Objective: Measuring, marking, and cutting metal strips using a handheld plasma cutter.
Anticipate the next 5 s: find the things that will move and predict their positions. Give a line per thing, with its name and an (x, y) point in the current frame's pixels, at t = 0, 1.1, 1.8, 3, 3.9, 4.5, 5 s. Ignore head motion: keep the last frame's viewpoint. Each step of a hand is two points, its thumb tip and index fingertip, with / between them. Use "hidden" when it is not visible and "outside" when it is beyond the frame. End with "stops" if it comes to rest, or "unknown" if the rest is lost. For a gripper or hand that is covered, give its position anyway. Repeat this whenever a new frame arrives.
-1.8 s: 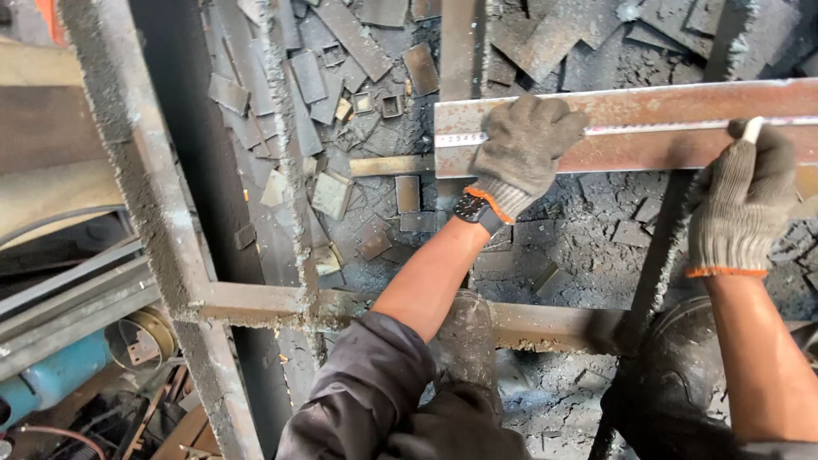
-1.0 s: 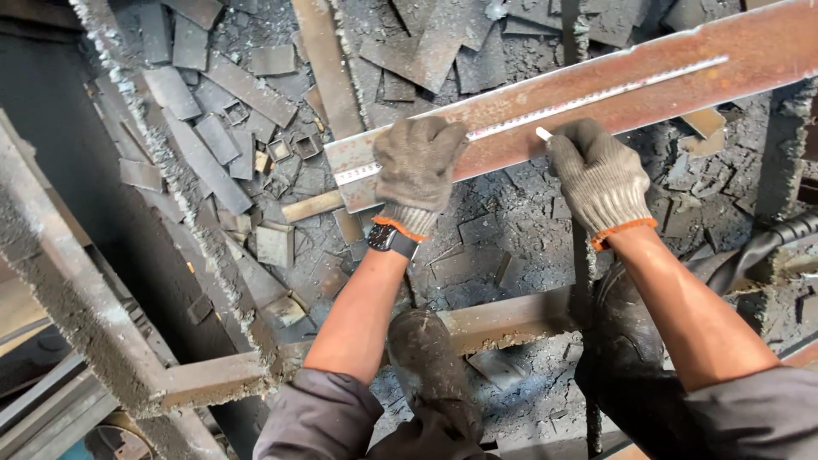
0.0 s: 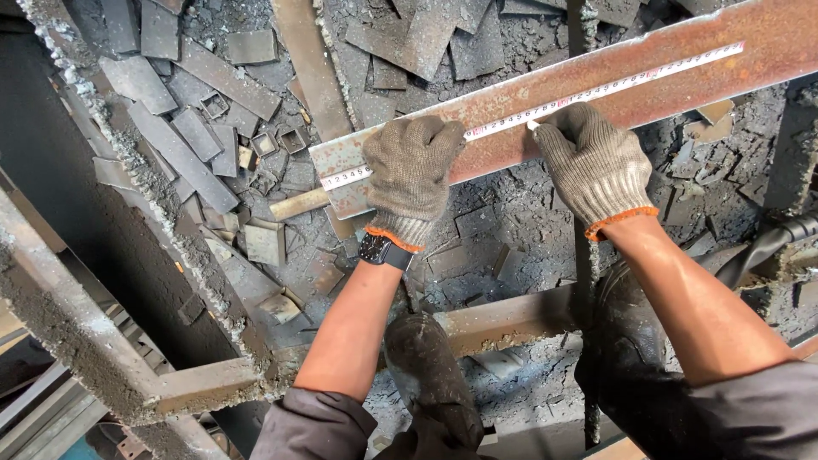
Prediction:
white measuring tape strip: (533, 114) (533, 109) (538, 109) outside outside stops
white chalk stick: (533, 126) (531, 133) hidden hidden outside outside outside
left hand: (455, 146)/(457, 128) (449, 152)/(457, 127) (453, 152)/(458, 127) (518, 207)/(521, 158) (465, 170)/(457, 150) (458, 146)/(449, 120) (468, 117)/(453, 91)
right hand: (539, 130)/(552, 131) (531, 138)/(540, 148) (538, 125)/(544, 142) outside outside outside outside

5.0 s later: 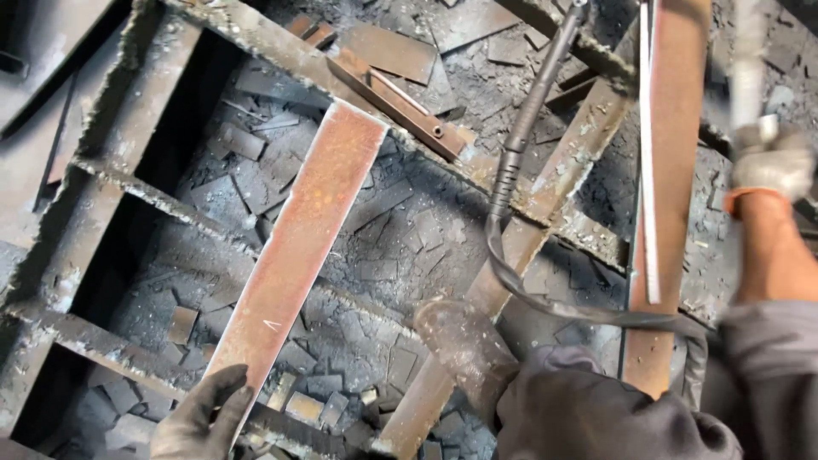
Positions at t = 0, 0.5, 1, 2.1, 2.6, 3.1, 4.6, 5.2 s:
white chalk stick: (767, 128) (579, 256) (390, 384) (321, 370) (278, 362) (242, 373) (346, 395) (480, 298)
steel try square: (748, 70) (499, 294) outside outside outside outside outside (255, 420)
left hand: (249, 390)/(241, 373) outside/(1, 456) (226, 393)/(181, 374) (239, 361)/(211, 331) (234, 363)/(207, 333) (229, 363)/(200, 334) (230, 359)/(200, 333) (156, 390)/(119, 365)
right hand: (725, 149)/(751, 148) (465, 259)/(478, 232) (376, 406)/(395, 362) (328, 388)/(325, 364) (292, 366)/(293, 351) (260, 374)/(261, 356) (355, 404)/(366, 386) (372, 386)/(388, 367)

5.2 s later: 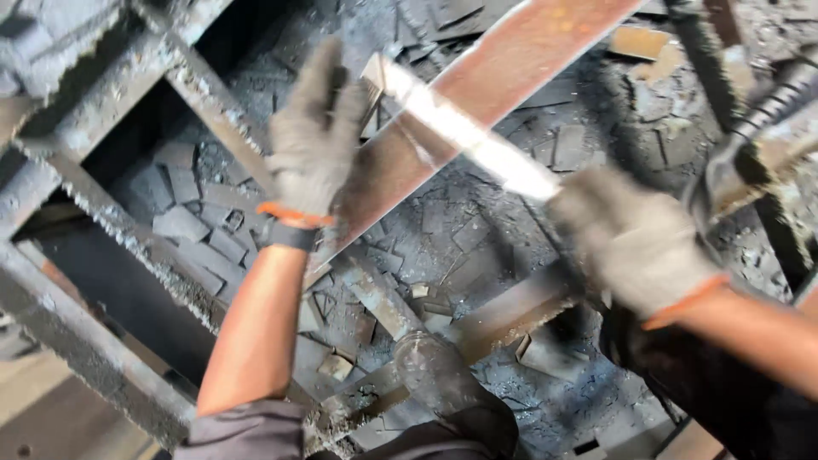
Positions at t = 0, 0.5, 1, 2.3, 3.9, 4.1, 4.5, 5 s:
white chalk stick: (652, 191) (806, 165) outside outside hidden hidden hidden hidden
steel try square: (492, 151) outside outside outside hidden hidden hidden hidden
rusty cutting guide with handle: hidden outside outside outside (399, 139) (406, 145) stops
plasma cutter torch: (786, 96) (786, 96) (786, 96) outside hidden (622, 165) (500, 126) (445, 135)
left hand: (361, 91)/(331, 46) (420, 150)/(396, 119) (406, 168)/(385, 149) outside (372, 169)/(347, 156) (401, 160)/(353, 136) (399, 163)/(344, 138) (399, 159)/(342, 136)
right hand: (568, 199)/(575, 196) outside outside (779, 38)/(799, 46) unknown

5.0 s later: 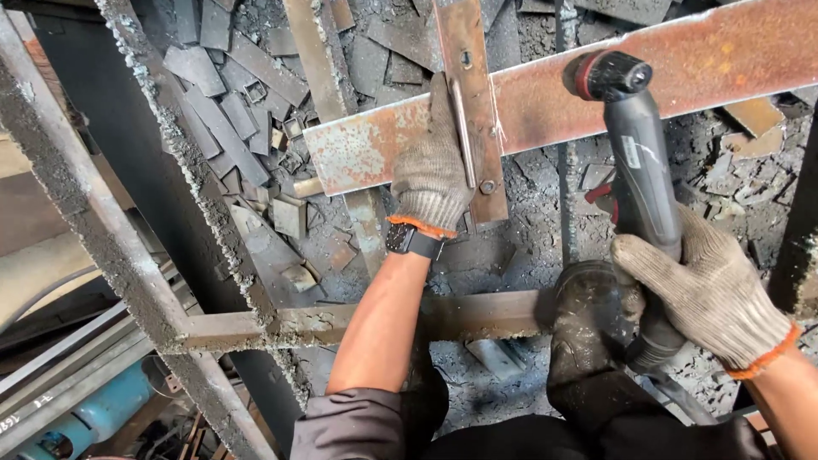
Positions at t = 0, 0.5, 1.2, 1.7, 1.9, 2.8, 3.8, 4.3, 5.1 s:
rusty cutting guide with handle: (472, 111) (476, 112) (479, 115) (479, 117) (478, 116) (486, 124) stops
plasma cutter torch: (642, 172) (608, 160) (609, 147) (594, 146) (572, 138) (573, 125) (581, 125) (589, 120) (571, 121)
right hand: (617, 246)/(615, 227) (586, 226)/(581, 206) (583, 210)/(587, 188) (576, 207)/(583, 192) (556, 199)/(575, 187) (548, 184)/(568, 193) (599, 150)/(562, 175) (602, 146)/(575, 160) (546, 180)/(567, 194)

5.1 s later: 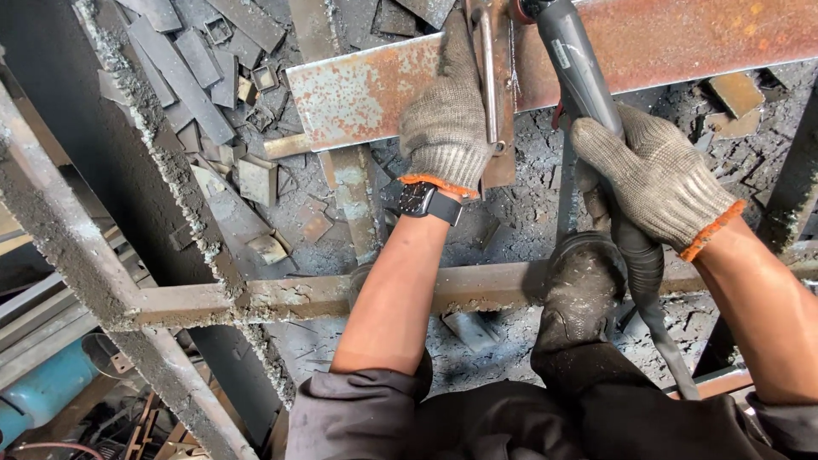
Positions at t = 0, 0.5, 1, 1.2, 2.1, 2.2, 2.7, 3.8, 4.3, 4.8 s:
plasma cutter torch: (583, 83) (575, 81) (575, 86) (576, 88) (570, 96) (569, 95) (565, 97) stops
left hand: (498, 79)/(441, 10) (499, 80)/(450, 14) (495, 81)/(451, 28) (498, 83)/(451, 25) (481, 76)/(454, 45) (480, 83)/(454, 42) (497, 78)/(446, 25) (494, 73)/(443, 19) (499, 71)/(448, 22) (494, 73)/(445, 14)
right hand: (573, 133)/(586, 154) (561, 135)/(578, 145) (558, 135)/(581, 140) (556, 135)/(583, 152) (558, 143)/(582, 148) (557, 142)/(581, 150) (555, 149)/(585, 140) (554, 154)/(583, 158) (558, 158)/(588, 160) (557, 161)/(589, 165)

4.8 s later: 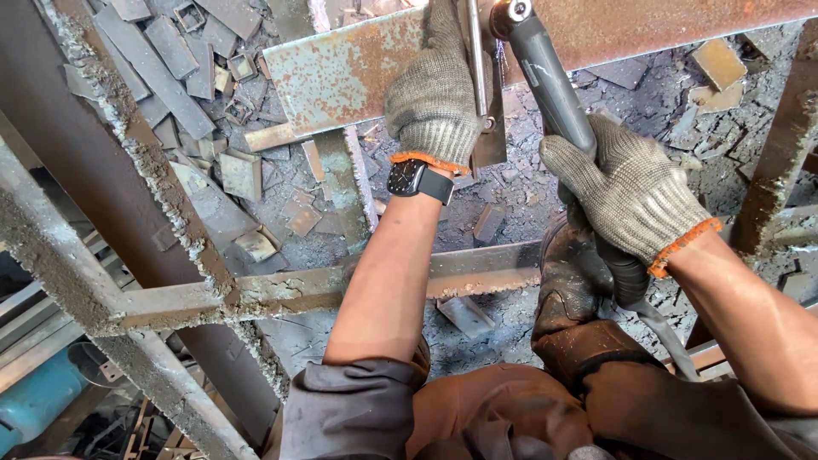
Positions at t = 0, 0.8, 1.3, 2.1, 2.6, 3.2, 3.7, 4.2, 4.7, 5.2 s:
plasma cutter torch: (552, 89) (552, 95) (552, 99) (551, 107) (551, 111) (554, 116) (554, 120) (554, 122) (554, 123) (560, 126)
left hand: (478, 63)/(426, 4) (482, 52)/outside (484, 53)/(428, 1) (477, 47)/(430, 1) (478, 43)/(441, 25) (469, 50)/(449, 34) (472, 57)/(456, 47) (473, 72)/(458, 57) (479, 73)/(461, 51) (475, 66)/(461, 56)
right hand: (545, 150)/(577, 154) (545, 156)/(575, 162) (545, 160)/(575, 171) (546, 166)/(572, 171) (546, 170)/(572, 165) (549, 174)/(575, 181) (545, 176)/(567, 187) (547, 175)/(563, 183) (547, 178)/(561, 186) (555, 182)/(571, 182)

